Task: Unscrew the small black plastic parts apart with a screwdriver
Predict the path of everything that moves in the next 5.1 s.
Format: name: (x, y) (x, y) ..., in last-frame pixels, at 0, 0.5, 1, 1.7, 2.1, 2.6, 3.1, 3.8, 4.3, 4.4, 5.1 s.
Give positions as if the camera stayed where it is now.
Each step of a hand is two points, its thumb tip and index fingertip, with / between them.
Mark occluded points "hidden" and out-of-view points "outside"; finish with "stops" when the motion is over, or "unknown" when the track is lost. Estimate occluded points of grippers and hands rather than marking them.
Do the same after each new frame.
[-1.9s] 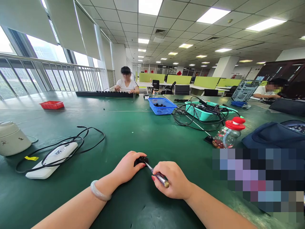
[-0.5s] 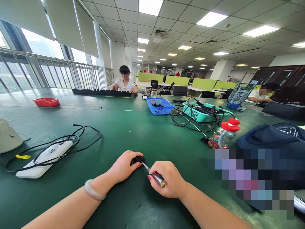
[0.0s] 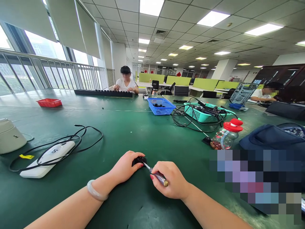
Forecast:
screwdriver with clear handle and brass cap: (156, 175) (156, 175) (156, 174) (156, 175) (156, 175) (157, 174) (158, 172) (159, 166) (159, 165) (158, 165) (154, 165)
right hand: (153, 175)/(154, 177) (153, 176)/(154, 177) (153, 175)/(153, 176) (154, 176)/(154, 177) (153, 175)/(153, 176) (153, 176)/(154, 177) (155, 172)/(155, 174) (157, 166)/(157, 169) (156, 166)/(155, 168) (156, 166)/(155, 168) (153, 168)/(150, 166)

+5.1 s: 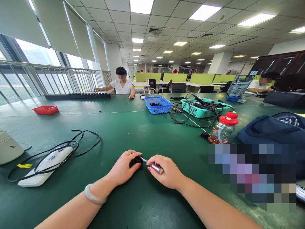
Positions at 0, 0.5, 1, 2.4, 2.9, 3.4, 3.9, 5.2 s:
screwdriver with clear handle and brass cap: (152, 165) (147, 168) (155, 156) (156, 156) (155, 160) (156, 158) (157, 153) (158, 155)
left hand: (139, 164)/(143, 155) (139, 163)/(142, 155) (138, 163)/(142, 153) (137, 162)/(142, 149) (140, 166)/(145, 158) (140, 164)/(143, 155) stops
right hand: (150, 169)/(148, 167) (145, 175)/(141, 167) (157, 156)/(156, 157) (160, 155)/(159, 151) (157, 160)/(154, 155) (159, 157)/(157, 156) (161, 152)/(161, 151) (164, 153)/(163, 148)

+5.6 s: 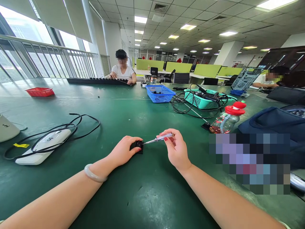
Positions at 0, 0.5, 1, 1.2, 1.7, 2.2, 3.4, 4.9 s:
screwdriver with clear handle and brass cap: (159, 139) (158, 141) (157, 141) (158, 141) (158, 141) (156, 144) (152, 145) (150, 148)
left hand: (139, 147)/(143, 141) (140, 147)/(143, 140) (140, 147)/(143, 140) (140, 147)/(143, 139) (139, 147)/(142, 138) (139, 147)/(142, 139) (138, 147)/(142, 139) (139, 151)/(141, 131)
right hand: (165, 136)/(164, 132) (163, 139)/(162, 135) (161, 140)/(159, 137) (162, 137)/(162, 136) (161, 138)/(162, 139) (158, 143)/(160, 143) (156, 147)/(154, 149) (155, 149)/(152, 151)

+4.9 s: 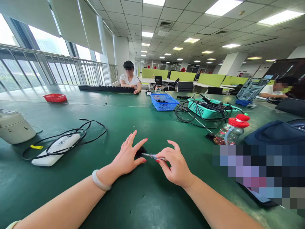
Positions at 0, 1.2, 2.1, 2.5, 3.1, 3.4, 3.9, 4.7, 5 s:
screwdriver with clear handle and brass cap: (154, 156) (155, 156) (156, 157) (155, 156) (156, 152) (155, 150) (156, 150) (159, 154) (158, 154)
left hand: (143, 158)/(146, 139) (146, 161)/(148, 139) (148, 166)/(152, 149) (143, 155)/(145, 140) (140, 155)/(145, 146) (140, 154)/(145, 145) (144, 156)/(144, 142) (144, 158)/(146, 150) (142, 156)/(147, 152)
right hand: (159, 158)/(156, 159) (160, 157)/(157, 158) (160, 157)/(157, 159) (159, 157)/(157, 159) (160, 154)/(157, 155) (160, 154)/(156, 152) (161, 153)/(157, 152) stops

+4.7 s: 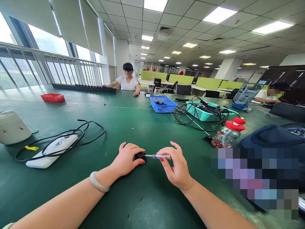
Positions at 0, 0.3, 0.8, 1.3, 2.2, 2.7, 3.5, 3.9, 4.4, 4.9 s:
screwdriver with clear handle and brass cap: (158, 156) (157, 157) (157, 158) (155, 164) (158, 165) (154, 167) (145, 175) (146, 175) (146, 174) (148, 170)
right hand: (162, 157)/(159, 155) (161, 157)/(158, 156) (160, 160)/(157, 157) (155, 167)/(151, 164) (157, 169)/(154, 167) (155, 171)/(151, 171) (145, 186)/(141, 187) (144, 186)/(142, 189) (146, 183)/(145, 188) (150, 177)/(147, 183)

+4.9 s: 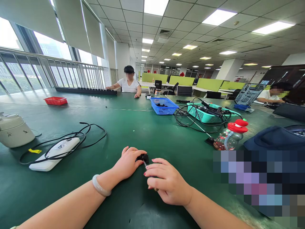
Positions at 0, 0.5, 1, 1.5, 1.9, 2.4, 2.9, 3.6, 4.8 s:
screwdriver with clear handle and brass cap: (150, 173) (148, 178) (150, 171) (158, 169) (159, 159) (161, 158) (162, 160) (160, 159) (175, 145)
square black plastic housing: (142, 158) (143, 158) (142, 157) (145, 159) (145, 161) (146, 161) (146, 162) (146, 164) (148, 165)
small black insert with metal contacts: hidden (145, 156) (143, 151) (159, 150) stops
left hand: (141, 160)/(147, 154) (141, 159)/(147, 153) (142, 160)/(146, 148) (144, 161)/(149, 154) (145, 164)/(149, 155) (146, 165)/(150, 156) (146, 166)/(150, 156) (148, 170)/(152, 157) (140, 154)/(146, 151)
right hand: (151, 181)/(149, 186) (148, 182)/(145, 187) (150, 180)/(146, 182) (156, 172)/(152, 169) (159, 160)/(157, 155) (162, 158)/(161, 151) (164, 160)/(163, 151) (161, 161)/(158, 154) (179, 144)/(182, 142)

